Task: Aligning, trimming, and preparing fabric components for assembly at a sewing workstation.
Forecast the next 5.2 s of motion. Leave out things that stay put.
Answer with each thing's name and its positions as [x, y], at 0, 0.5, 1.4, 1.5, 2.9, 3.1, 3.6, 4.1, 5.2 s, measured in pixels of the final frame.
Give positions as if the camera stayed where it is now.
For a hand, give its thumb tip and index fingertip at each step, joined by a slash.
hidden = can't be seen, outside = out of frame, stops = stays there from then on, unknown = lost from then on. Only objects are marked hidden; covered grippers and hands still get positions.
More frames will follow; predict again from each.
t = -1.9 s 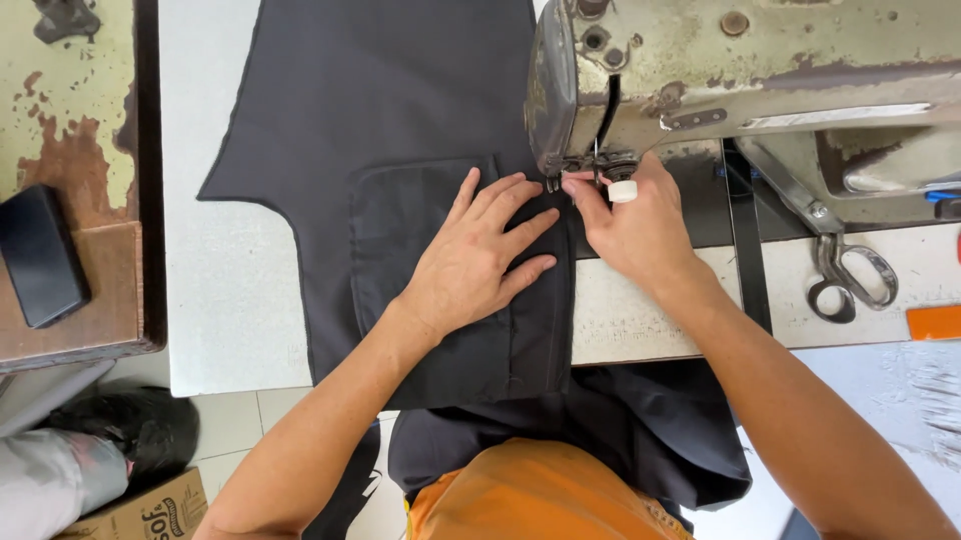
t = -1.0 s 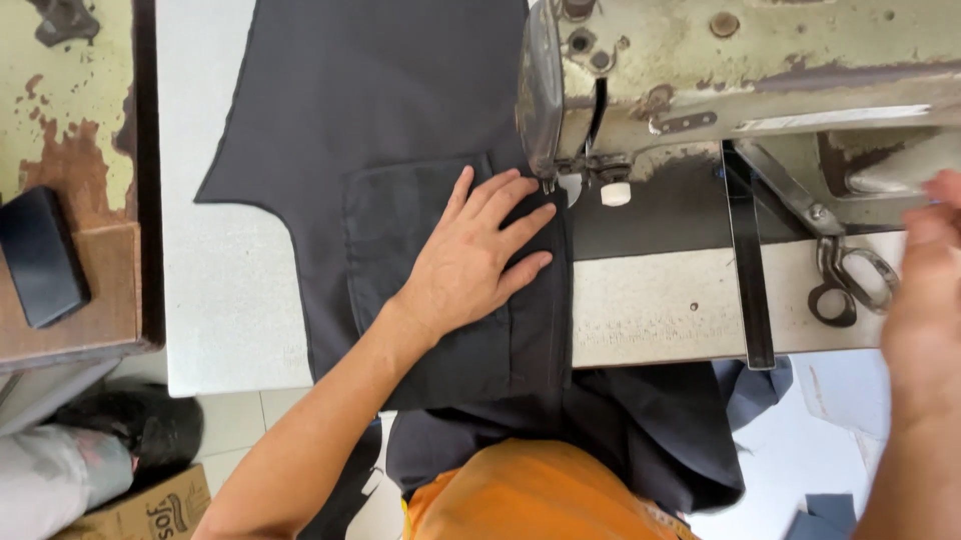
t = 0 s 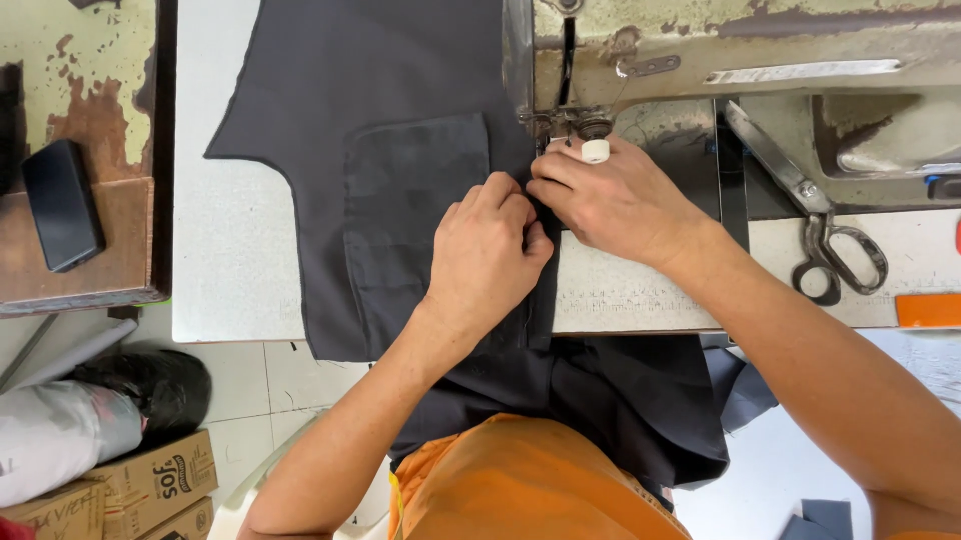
black trouser panel with pocket: [416, 170] [411, 169] [414, 136] [415, 130] [412, 153] [414, 151] [415, 143] [417, 145] [414, 163]
left hand: [530, 233]/[521, 230] [535, 244]/[540, 207] [537, 213]/[543, 173] [526, 185]/[533, 156] [544, 204]/[528, 187] [546, 211]/[530, 186] [539, 197]/[524, 201] [530, 203]/[522, 201] [528, 297]/[542, 238]
right hand: [549, 186]/[545, 192] [553, 253]/[550, 242] [569, 224]/[557, 201] [602, 222]/[587, 199] [577, 201]/[568, 173] [569, 192]/[560, 166] [566, 175]/[549, 166] [565, 177]/[540, 168] [521, 276]/[522, 283]

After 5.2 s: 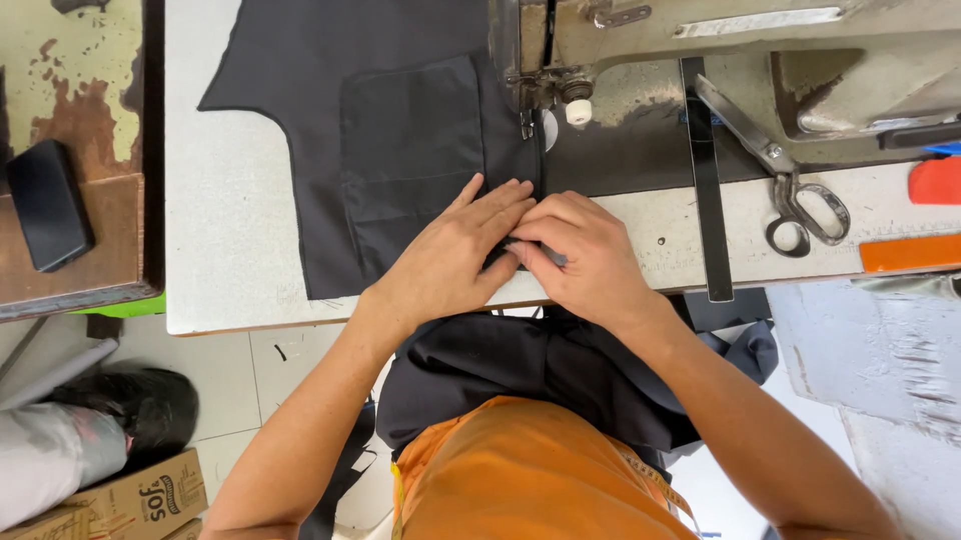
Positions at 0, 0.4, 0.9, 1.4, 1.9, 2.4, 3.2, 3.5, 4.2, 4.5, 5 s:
black trouser panel with pocket: [408, 132] [402, 134] [401, 123] [400, 108] [400, 92] [403, 77] [418, 97] [420, 103] [412, 93] [419, 90] [396, 78]
left hand: [522, 260]/[533, 201] [506, 248]/[528, 209] [525, 295]/[528, 215] [532, 259]/[529, 190] [532, 228]/[529, 164] [533, 220]/[530, 151] [517, 69]/[505, 55] [525, 75]/[516, 68] [544, 30]/[498, 49] outside [495, 180]/[484, 115]
right hand: [515, 237]/[516, 243] [513, 280]/[522, 245] [508, 299]/[532, 250] [508, 278]/[538, 231] [500, 264]/[542, 224] [502, 260]/[536, 211] [517, 237]/[512, 192] [516, 236]/[512, 193] [518, 237]/[516, 193] stops

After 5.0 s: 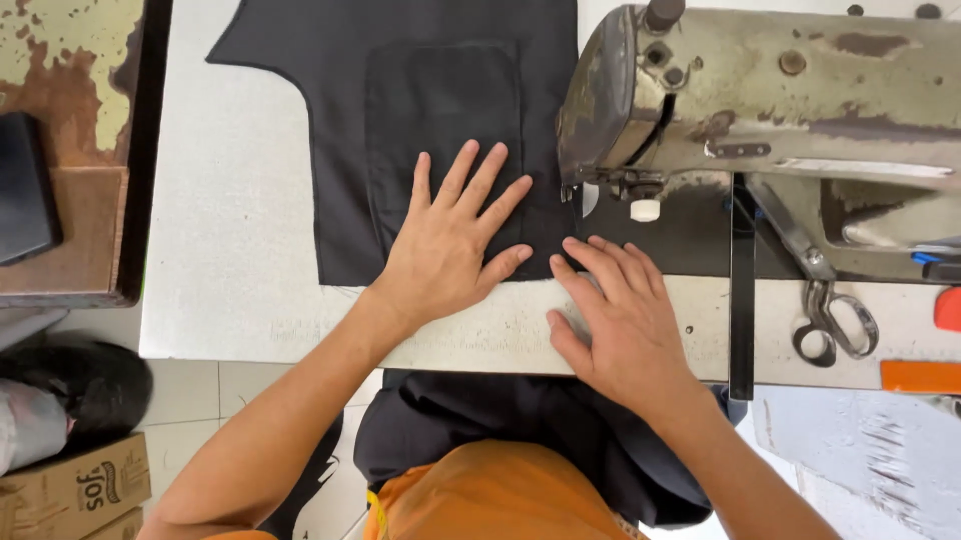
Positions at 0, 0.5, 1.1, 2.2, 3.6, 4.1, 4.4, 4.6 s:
black trouser panel with pocket: [441, 117] [443, 148] [441, 151] [441, 122] [441, 100] [452, 56] [455, 48] [446, 35]
left hand: [533, 245]/[531, 171] [531, 271]/[524, 272] [502, 261]/[510, 257] [526, 304]/[555, 258] [531, 249]/[557, 208] [547, 167]/[564, 142] [557, 122]/[599, 55] [548, 126]/[582, 73]
right hand: [555, 307]/[556, 259] [569, 288]/[559, 262] [567, 264]/[566, 263] [579, 289]/[567, 263] [616, 259]/[613, 218] unknown

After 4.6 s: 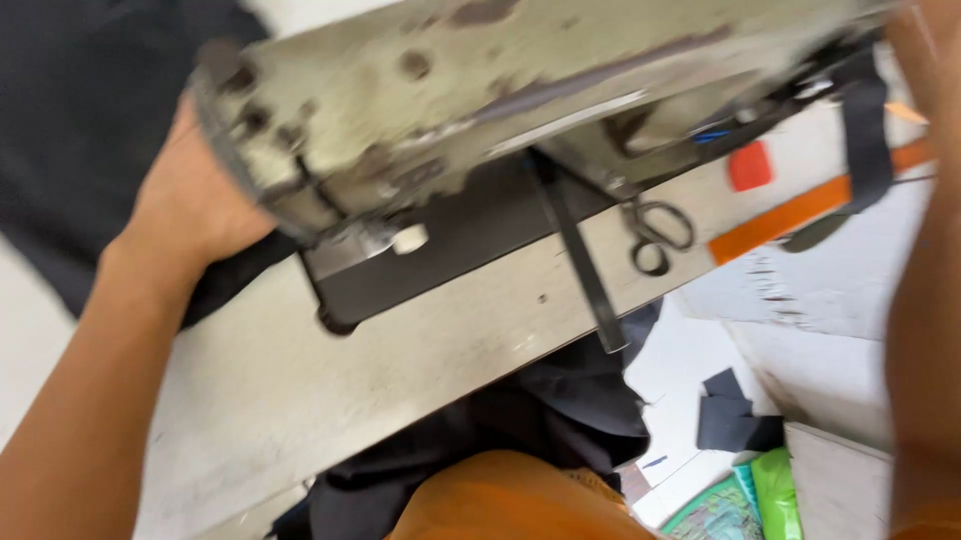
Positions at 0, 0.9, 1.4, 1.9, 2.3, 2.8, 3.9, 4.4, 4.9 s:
black trouser panel with pocket: [120, 127] [49, 411] [54, 412] [34, 374] [26, 466] [41, 530] [243, 427] [254, 416] [289, 405]
large metal scissors: [623, 191] [350, 461] [303, 435] [554, 297] [617, 188] [623, 195] stops
left hand: [310, 168]/[318, 97] [248, 319]/[128, 314] [248, 317]/[133, 315] [291, 393]/[268, 303] [331, 487]/[293, 448] outside [308, 312]/[296, 251] [330, 297]/[270, 225] [361, 284]/[334, 234]

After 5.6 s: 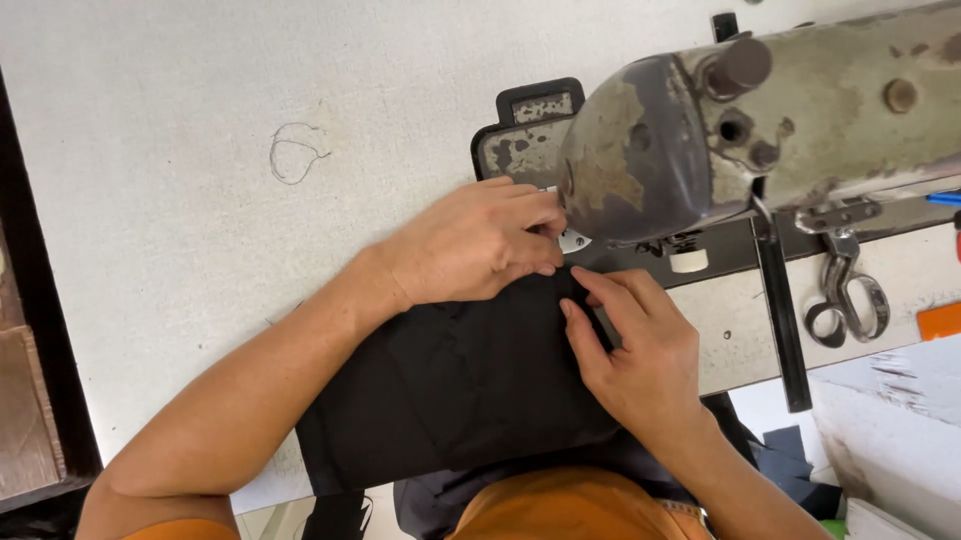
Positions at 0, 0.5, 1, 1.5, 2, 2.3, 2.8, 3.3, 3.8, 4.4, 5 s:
black trouser panel with pocket: [458, 375] [458, 366] [455, 366] [459, 368] [462, 365] [462, 363] [471, 392] [448, 367] [449, 371] [449, 374] [468, 393]
left hand: [560, 267]/[553, 263] [562, 263]/[557, 255] [557, 263]/[545, 259] [550, 255]/[545, 251] [546, 250]/[531, 245] [543, 239]/[533, 248] [554, 302]/[558, 274] [567, 346]/[579, 274] [569, 343]/[583, 279] [569, 335]/[583, 269] [596, 321]/[605, 310]
right hand: [571, 299]/[574, 273] [570, 288]/[578, 282] [571, 284]/[577, 283] [578, 283]/[578, 291] [576, 288]/[587, 301] [569, 291]/[565, 260] [589, 326]/[569, 286] [579, 313]/[577, 266] [610, 237]/[677, 270] [600, 268]/[602, 257] [609, 377]/[616, 352]

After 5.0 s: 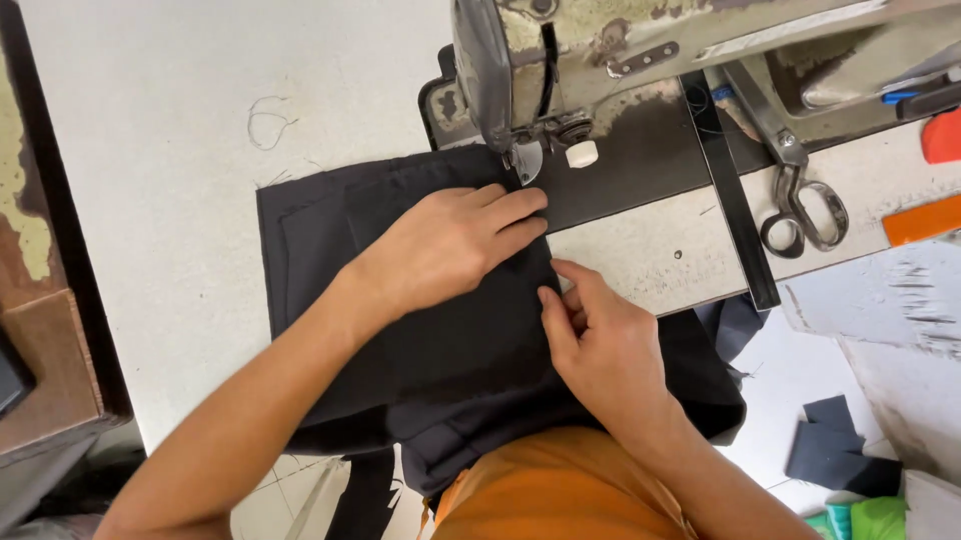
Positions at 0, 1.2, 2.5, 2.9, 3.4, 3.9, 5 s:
black trouser panel with pocket: [413, 307] [421, 305] [407, 303] [398, 290] [390, 277] [386, 268] [382, 253]
left hand: [517, 229]/[534, 225] [542, 224]/[524, 231] [544, 293]/[536, 234] [537, 274]/[529, 215] [523, 247]/[517, 193] [515, 267]/[527, 225] [498, 204]/[508, 228]
right hand: [548, 291]/[555, 268] [550, 267]/[553, 274] [559, 312]/[546, 287] [546, 228]/[521, 191] [591, 188]/[601, 155] [541, 323]/[532, 295] [538, 270]/[542, 273]

